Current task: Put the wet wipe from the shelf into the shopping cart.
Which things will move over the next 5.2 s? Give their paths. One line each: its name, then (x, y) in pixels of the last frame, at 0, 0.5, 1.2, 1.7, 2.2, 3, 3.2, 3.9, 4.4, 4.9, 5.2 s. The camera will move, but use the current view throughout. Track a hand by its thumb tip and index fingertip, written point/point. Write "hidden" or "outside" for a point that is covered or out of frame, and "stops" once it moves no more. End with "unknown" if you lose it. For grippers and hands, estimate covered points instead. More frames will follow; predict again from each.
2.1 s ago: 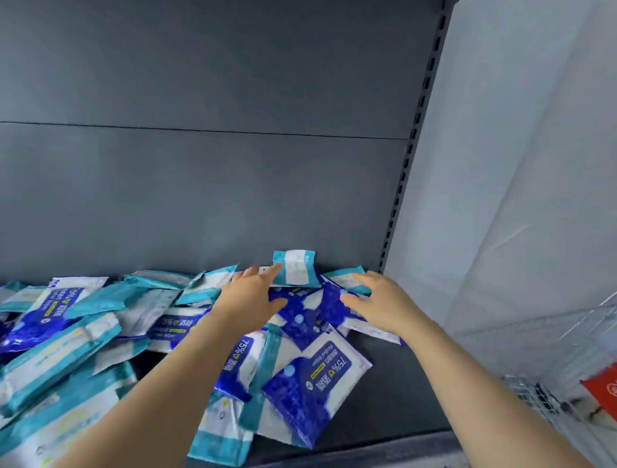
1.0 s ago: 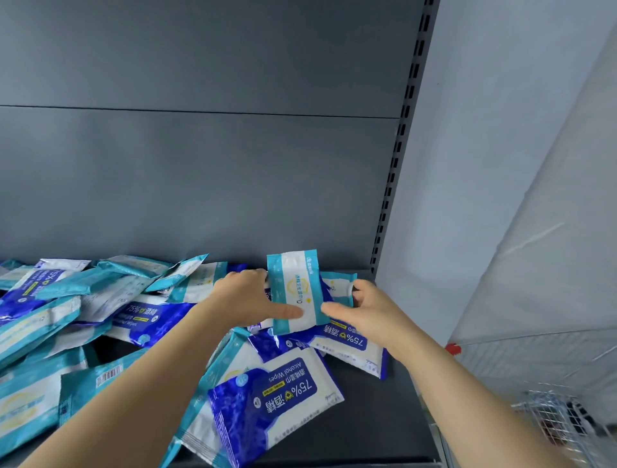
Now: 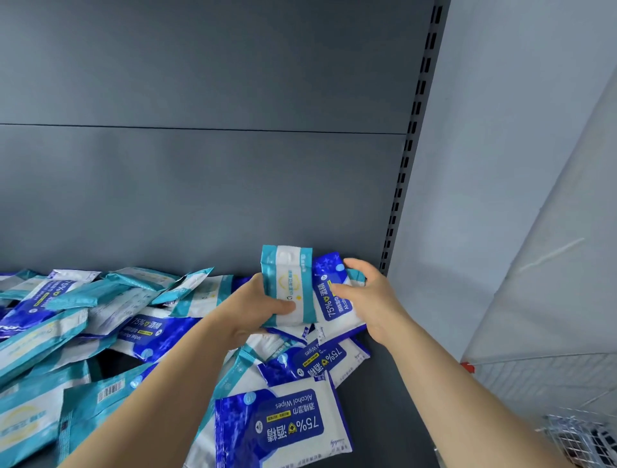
bunch of teal and blue wet wipe packs: (308, 292) (383, 288) outside (590, 439) (515, 444) (511, 462) stops
bunch of mostly blue alcohol wipe packs: (281, 421) (281, 421) (281, 421) (281, 421) (281, 421) (281, 421) (281, 421) (281, 421) (281, 421) (257, 362) (260, 342)
left hand: (296, 305)/(286, 289) (363, 297)/(356, 272) outside (580, 446)/(557, 426) (508, 453)/(489, 435) (569, 406)/(545, 391) (602, 403)/(567, 383) outside/(262, 459) (197, 374)/(149, 356) (209, 395)/(164, 410) (209, 376)/(189, 351)
right hand: (328, 282)/(342, 262) (417, 285)/(432, 269) outside (601, 439)/(603, 438) (525, 449)/(526, 448) (590, 398)/(581, 391) (614, 388)/(590, 371) outside/(336, 379) (277, 420)/(288, 323) (302, 331)/(328, 324) (304, 313)/(322, 312)

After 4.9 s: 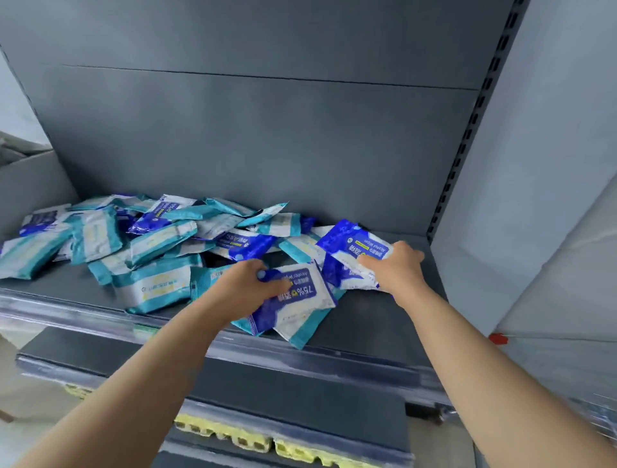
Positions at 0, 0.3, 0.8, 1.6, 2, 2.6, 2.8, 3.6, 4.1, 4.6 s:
bunch of mostly blue alcohol wipe packs: (323, 275) (325, 263) (321, 246) (401, 250) (602, 335) outside (599, 402) (535, 424) (543, 426) (543, 426)
left hand: (291, 285)/(261, 287) (290, 274)/(272, 258) (304, 244)/(292, 237) (378, 245)/(375, 234) (584, 325)/(577, 301) outside/(599, 357) (596, 392)/(572, 371) (521, 420)/(510, 411) (573, 377)/(557, 369) (572, 330)/(541, 313)
right hand: (360, 257)/(382, 256) (363, 244)/(376, 248) (344, 238)/(352, 240) (433, 252)/(436, 241) outside outside outside (548, 439)/(550, 436) (598, 381)/(584, 373) (587, 323)/(567, 301)

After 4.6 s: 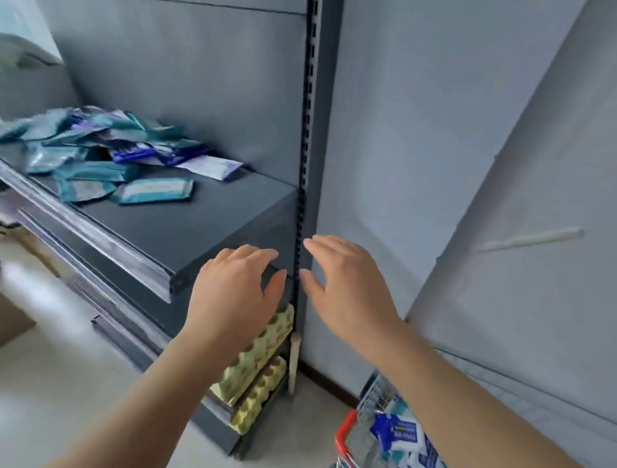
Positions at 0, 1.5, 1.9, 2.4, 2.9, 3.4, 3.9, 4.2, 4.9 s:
bunch of white, teal and blue wipe packs: (198, 164) (166, 143) (136, 155) (146, 149) (170, 156) (170, 161) (162, 134) (155, 143) (127, 150)
left hand: (283, 268)/(277, 250) (159, 131)/(166, 129) (139, 168)/(139, 160) (147, 174)/(148, 163) (170, 155)/(192, 154) (181, 166)/(190, 159) (186, 133)/(190, 126) (175, 140)/(179, 136) (159, 162)/(179, 161)
right hand: (304, 269)/(307, 248) (190, 166)/(215, 164) (158, 179)/(193, 176) (192, 165)/(204, 172) (204, 164)/(235, 165) (203, 177)/(228, 181) (209, 166)/(222, 166) (211, 182)/(218, 184) (169, 173)/(191, 168)

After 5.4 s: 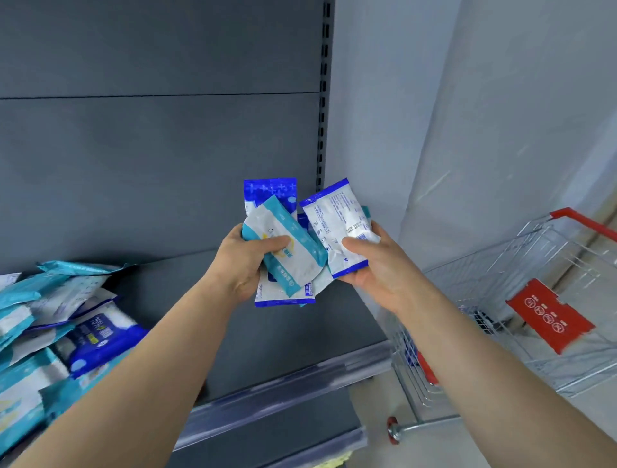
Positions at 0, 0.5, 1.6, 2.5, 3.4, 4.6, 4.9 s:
bunch of white, teal and blue wipe packs: (304, 243) (491, 248) (437, 364) (452, 363) stops
bunch of teal wipe packs with a white-backed pack: hidden hidden hidden hidden (147, 363) (107, 343) (92, 352)
left hand: (290, 237)/(275, 224) (467, 247)/(446, 240) (437, 364)/(421, 360) (438, 289)/(424, 287) (186, 358)/(152, 348) (48, 339)/(57, 318) (52, 334)/(62, 329)
right hand: (338, 243)/(340, 221) (502, 254)/(496, 241) (455, 364)/(448, 362) (450, 282)/(443, 279) (244, 327)/(223, 291) (159, 302)/(145, 310) (134, 404)/(133, 341)

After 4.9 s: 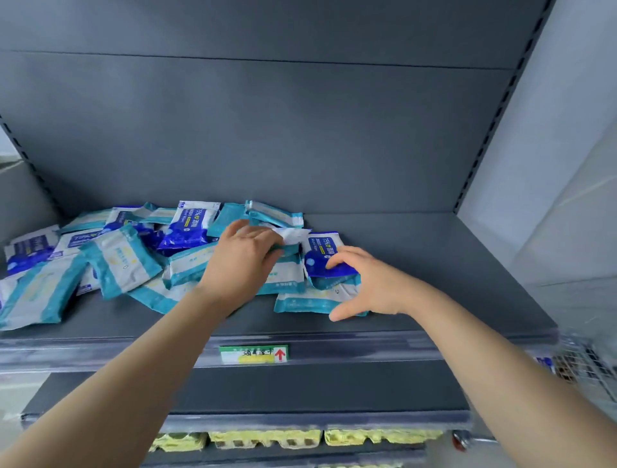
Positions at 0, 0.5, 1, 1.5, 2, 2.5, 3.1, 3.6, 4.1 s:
bunch of teal wipe packs with a white-backed pack: (310, 268) (309, 260) (316, 258) (338, 254) (370, 250) (542, 253) outside (578, 329) (525, 354)
left hand: (276, 249)/(276, 248) (290, 265)/(270, 244) (304, 273)/(271, 243) (340, 266)/(305, 222) (368, 256)/(341, 208) (539, 251)/(500, 196) outside (582, 328)/(547, 303) (526, 355)/(499, 336)
right hand: (332, 316)/(324, 270) (356, 273)/(348, 267) (343, 243)/(342, 240) (355, 245)/(371, 234) (391, 239)/(409, 232) (575, 240)/(602, 234) outside (595, 324)/(606, 321) (537, 349)/(541, 345)

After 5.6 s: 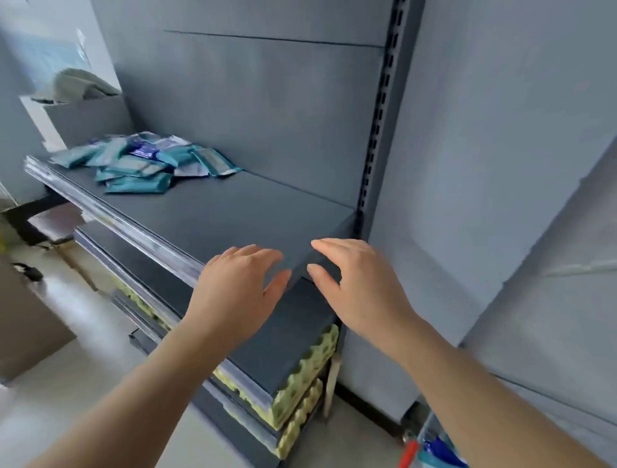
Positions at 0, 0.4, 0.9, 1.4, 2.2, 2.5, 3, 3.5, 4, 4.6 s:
bunch of blue and teal wet wipe packs: (181, 156) (181, 156) (181, 156) (186, 156) (190, 149) (176, 152) (155, 177) (174, 175) (244, 206) (500, 391)
left hand: (286, 269)/(279, 262) (126, 192)/(133, 179) (137, 155)/(139, 152) (166, 149)/(150, 150) (165, 136)/(167, 125) (157, 127)/(161, 129) (141, 160)/(145, 159) (164, 157)/(174, 159) (227, 177)/(237, 177) (472, 335)/(474, 324)
right hand: (312, 262)/(311, 236) (152, 183)/(167, 166) (187, 157)/(200, 158) (213, 157)/(214, 162) (201, 149)/(206, 150) (184, 154)/(192, 157) (156, 167)/(170, 171) (179, 161)/(188, 160) (254, 193)/(272, 194) (567, 407)/(585, 405)

